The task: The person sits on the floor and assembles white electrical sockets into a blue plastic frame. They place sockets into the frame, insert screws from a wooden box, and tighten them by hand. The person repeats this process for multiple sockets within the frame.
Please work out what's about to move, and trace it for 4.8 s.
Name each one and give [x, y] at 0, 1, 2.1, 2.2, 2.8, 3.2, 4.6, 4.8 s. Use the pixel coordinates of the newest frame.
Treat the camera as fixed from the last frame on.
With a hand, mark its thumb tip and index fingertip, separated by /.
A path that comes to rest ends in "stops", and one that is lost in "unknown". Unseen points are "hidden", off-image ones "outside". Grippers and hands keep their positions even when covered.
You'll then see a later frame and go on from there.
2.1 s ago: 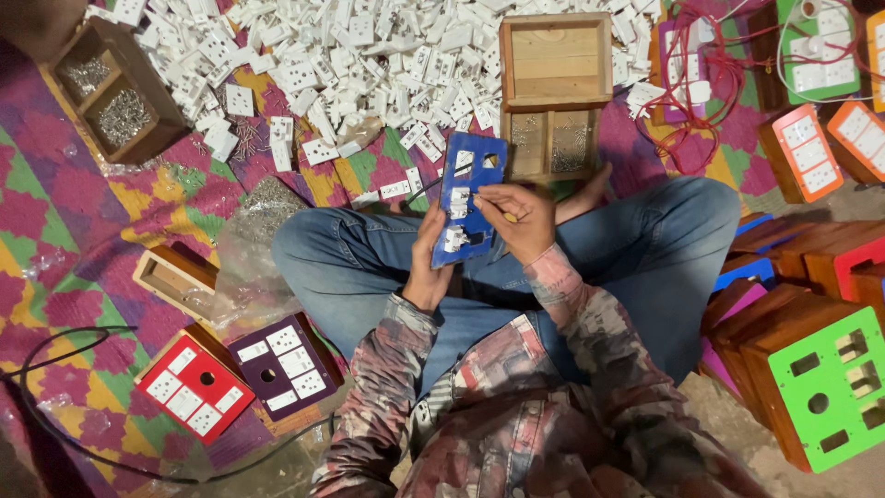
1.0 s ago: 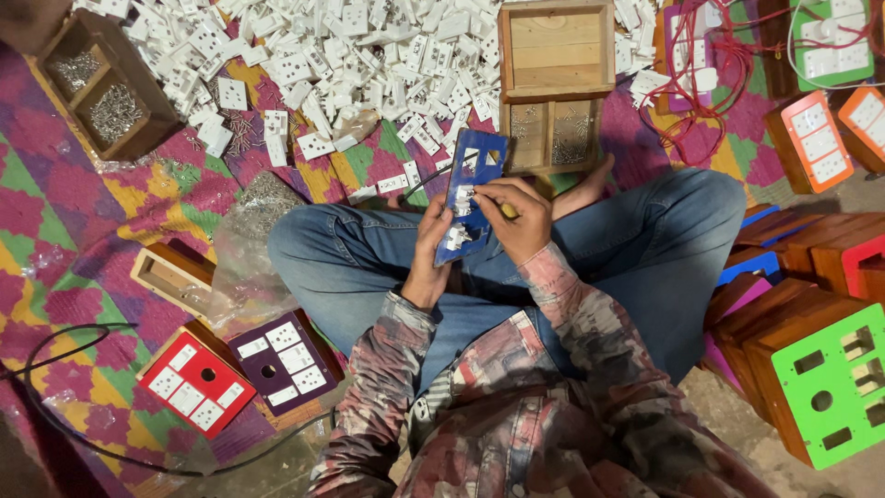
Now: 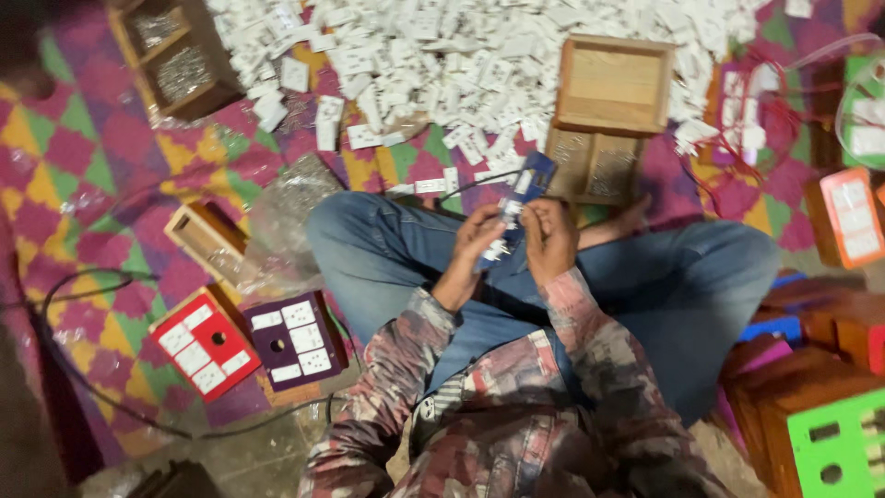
blue plastic socket frame: [516, 210] [490, 203] [487, 201] [489, 200] [486, 198] [477, 198] [514, 240] [511, 247]
left hand: [501, 228]/[505, 210] [463, 215]/[482, 206] [442, 208]/[472, 196] [442, 207]/[472, 196] [438, 205]/[471, 196] [430, 201]/[460, 189] [527, 235]/[490, 185] [526, 234]/[488, 186]
right hand: [525, 210]/[529, 206] [498, 228]/[494, 211] [482, 227]/[498, 213] [484, 227]/[500, 198] [480, 228]/[497, 200] [481, 227]/[490, 202] [540, 222]/[539, 201] [533, 225]/[533, 202]

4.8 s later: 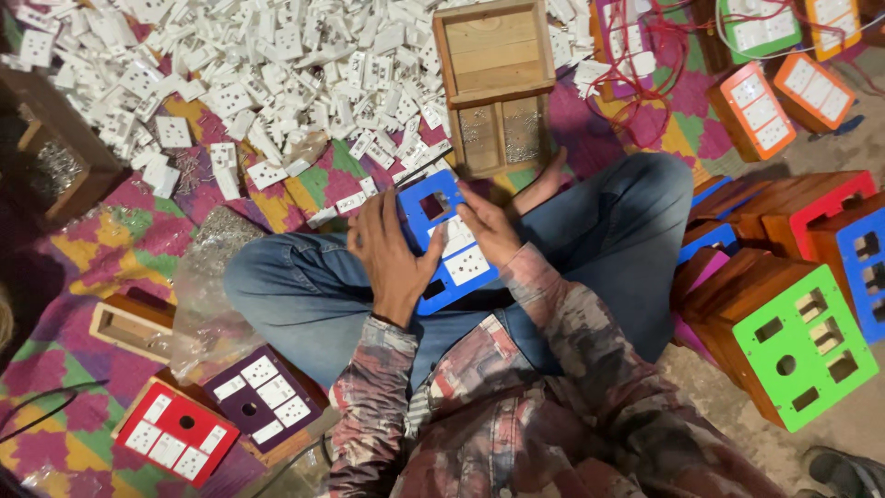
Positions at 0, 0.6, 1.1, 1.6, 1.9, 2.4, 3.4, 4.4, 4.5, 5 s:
blue plastic socket frame: [440, 241] [431, 249] [429, 242] [425, 239] [421, 240] [421, 243] [427, 245] [429, 240] stops
left hand: [444, 227]/[391, 192] [434, 211]/[392, 194] [433, 217]/[399, 181] [432, 218]/[397, 184] [430, 217]/[392, 183] [430, 218]/[391, 185] [432, 221]/[400, 186] [472, 253]/[431, 200] [481, 270]/[443, 210] [482, 280]/[449, 212]
right hand: [458, 210]/[453, 187] [502, 153]/[512, 152] [502, 135]/[508, 124] [497, 124]/[503, 119] [474, 196]/[471, 190] [455, 214]/[459, 211] [456, 218]/[472, 209] [468, 214]/[472, 201] [469, 214]/[473, 200] [468, 214]/[478, 209]

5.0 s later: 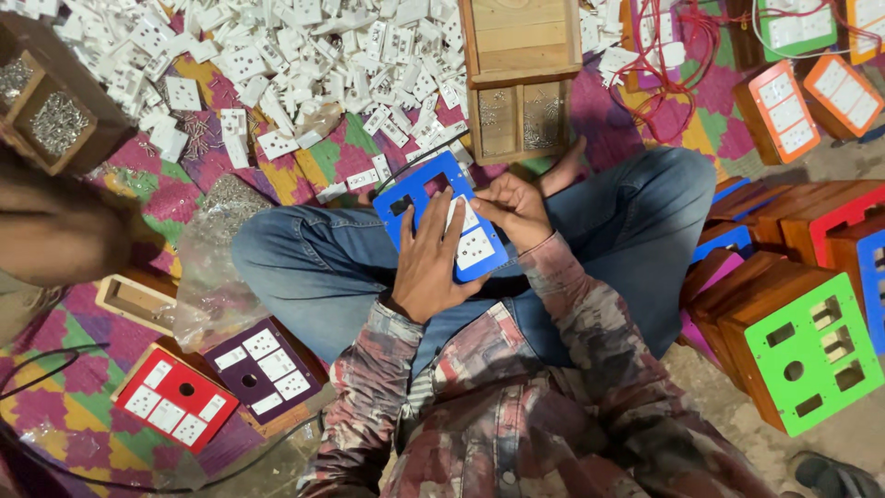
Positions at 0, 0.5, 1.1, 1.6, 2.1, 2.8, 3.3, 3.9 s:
blue plastic socket frame: [438, 221] [434, 216] [400, 218] [422, 224] [430, 238] [435, 224] [414, 221] [421, 224]
left hand: [486, 273]/[459, 199] [475, 271]/[454, 193] [331, 218]/[386, 176] [352, 206]/[403, 176] [363, 178]/[412, 159] [380, 185]/[423, 177] [368, 175]/[417, 173] [386, 176]/[410, 170]
right hand: [477, 203]/[488, 198] [468, 202]/[476, 194] [516, 111]/[515, 96] [519, 104]/[521, 94] [540, 109]/[547, 99] [472, 185]/[474, 178] [451, 190]/[445, 178] [451, 197]/[447, 193]

